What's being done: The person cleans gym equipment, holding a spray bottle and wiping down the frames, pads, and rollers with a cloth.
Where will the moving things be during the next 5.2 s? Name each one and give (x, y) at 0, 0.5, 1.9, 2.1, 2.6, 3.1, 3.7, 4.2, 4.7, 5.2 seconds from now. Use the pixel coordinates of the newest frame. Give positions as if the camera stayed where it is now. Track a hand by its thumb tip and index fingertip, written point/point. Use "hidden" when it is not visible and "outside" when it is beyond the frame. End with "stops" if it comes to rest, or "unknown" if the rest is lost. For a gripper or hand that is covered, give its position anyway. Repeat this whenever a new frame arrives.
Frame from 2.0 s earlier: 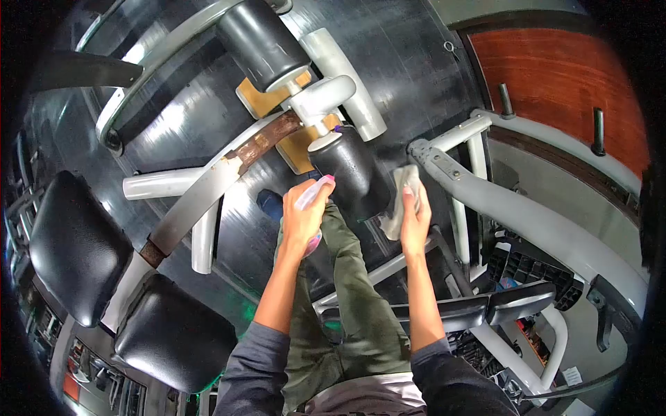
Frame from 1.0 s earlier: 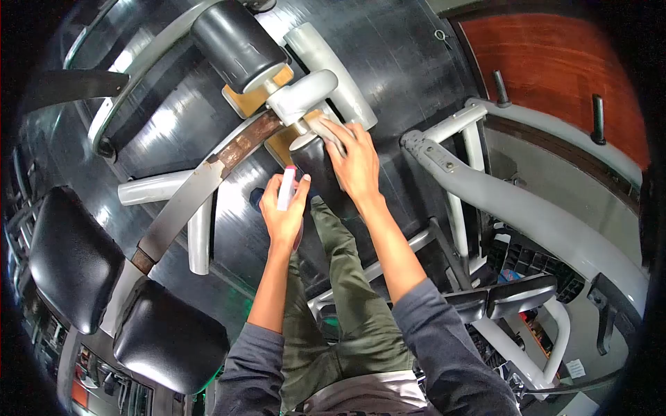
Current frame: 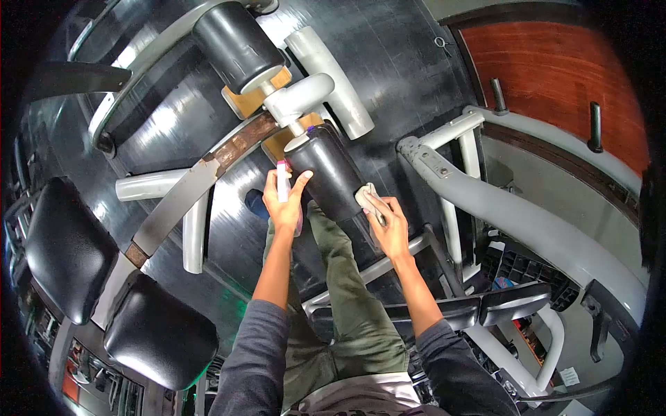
clear spray bottle with pink nozzle: (285, 193) (298, 185) (288, 194) (284, 194) (294, 182) (286, 199) (289, 189) (288, 189) (281, 192) (295, 188)
grey cleaning cloth: (367, 200) (347, 158) (341, 166) (361, 196) (350, 160) (322, 134) (334, 137) (353, 202) (361, 193) (342, 149)
left hand: (308, 172)/(289, 173) (325, 171)/(294, 173) (313, 175)/(291, 179) (307, 177)/(287, 178) (321, 163)/(294, 172) (300, 175)/(284, 178) (316, 174)/(293, 177) (316, 176)/(292, 179) (305, 176)/(284, 177) (325, 173)/(299, 179)
right hand: (367, 211)/(366, 191) (347, 169)/(346, 150) (345, 183)/(340, 162) (362, 211)/(360, 189) (349, 175)/(348, 155) (323, 144)/(321, 125) (333, 146)/(331, 128) (354, 219)/(352, 196) (358, 209)/(359, 190) (342, 158)/(343, 140)

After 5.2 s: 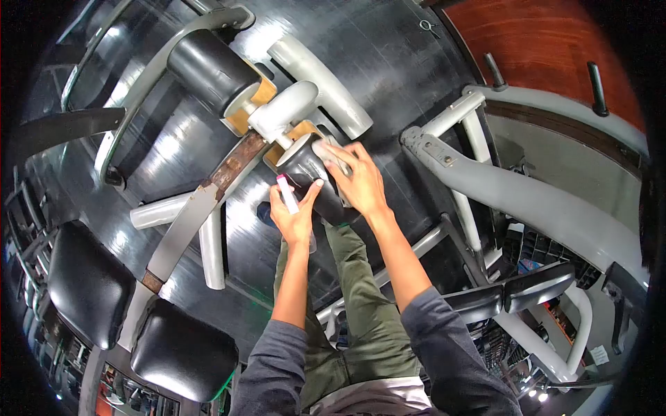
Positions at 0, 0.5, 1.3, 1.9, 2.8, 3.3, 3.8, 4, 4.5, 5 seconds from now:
clear spray bottle with pink nozzle: (290, 202) (287, 216) (302, 222) (305, 229) (252, 222) (196, 181) (190, 144) (195, 147) (178, 136) (173, 117)
grey cleaning cloth: (330, 156) (333, 163) (358, 226) (355, 215) (360, 163) (282, 126) (282, 101) (286, 84) (181, 43) (185, 52)
left hand: (317, 182)/(293, 192) (302, 190)/(285, 182) (320, 193)/(297, 198) (313, 197)/(298, 197) (253, 184)/(258, 190) (179, 125)/(199, 132) (166, 92)/(184, 101) (169, 98)/(190, 107) (173, 95)/(176, 105) (175, 79)/(176, 97)
right hand: (331, 166)/(329, 147) (332, 173)/(330, 154) (373, 212)/(371, 201) (369, 203)/(370, 192) (365, 142)/(358, 130) (271, 107)/(282, 94) (275, 91)/(280, 78) (277, 72)/(280, 60) (190, 51)/(181, 37) (199, 59)/(181, 52)

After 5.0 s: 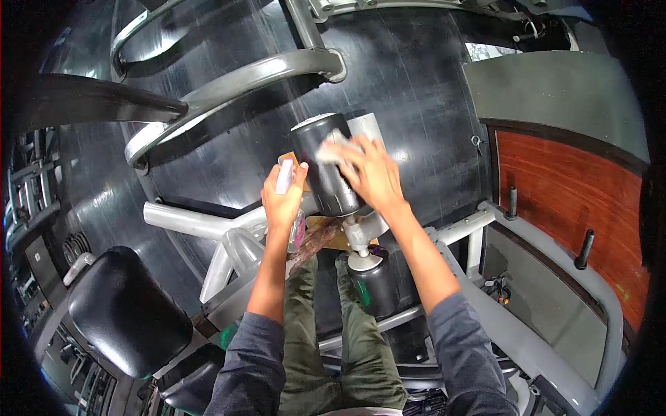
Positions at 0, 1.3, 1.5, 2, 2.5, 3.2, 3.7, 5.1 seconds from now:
clear spray bottle with pink nozzle: (290, 203) (291, 204) (286, 199) (311, 182) (288, 190) (291, 184) (287, 183) (300, 156)
grey cleaning cloth: (333, 149) (344, 139) (345, 136) (357, 145) (372, 204) (374, 195) (368, 162) (369, 169)
left hand: (306, 163)/(295, 178) (312, 180)/(297, 174) (311, 178)/(293, 170) (339, 168)/(309, 167) (312, 173)/(293, 172) (313, 160)/(294, 162) (308, 163)/(291, 163) (329, 150)/(300, 140)
right hand: (343, 167)/(330, 148) (345, 152)/(342, 130) (347, 150)/(346, 128) (354, 153)/(357, 133) (369, 217)/(370, 197) (370, 202)/(373, 183) (363, 171)/(365, 152) (364, 172)/(368, 161)

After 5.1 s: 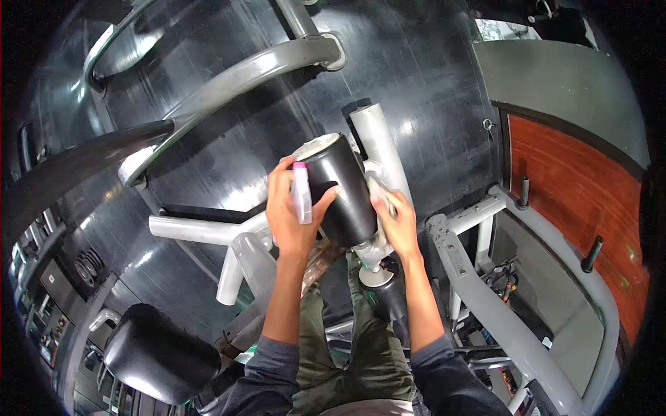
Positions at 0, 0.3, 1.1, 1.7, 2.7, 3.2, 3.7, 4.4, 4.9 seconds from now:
clear spray bottle with pink nozzle: (302, 201) (297, 205) (250, 188) (243, 205) (332, 297) (343, 297) (332, 311) (312, 309) (310, 308)
grey cleaning cloth: (379, 196) (372, 189) (324, 124) (321, 133) (407, 253) (374, 253) (349, 257) (374, 246) (371, 272)
left hand: (334, 188)/(300, 182) (330, 189)/(297, 187) (276, 147)/(276, 174) (267, 161)/(268, 189) (355, 273)/(349, 270) (360, 273)/(354, 275) (331, 287)/(330, 277) (314, 292)/(316, 280) (319, 289)/(321, 281)
right hand: (373, 201)/(378, 185) (367, 177)/(369, 163) (310, 129)/(317, 121) (316, 137)/(315, 129) (404, 257)/(408, 239) (378, 260)/(373, 246) (355, 265)/(346, 258) (369, 246)/(375, 232) (378, 284)/(363, 278)

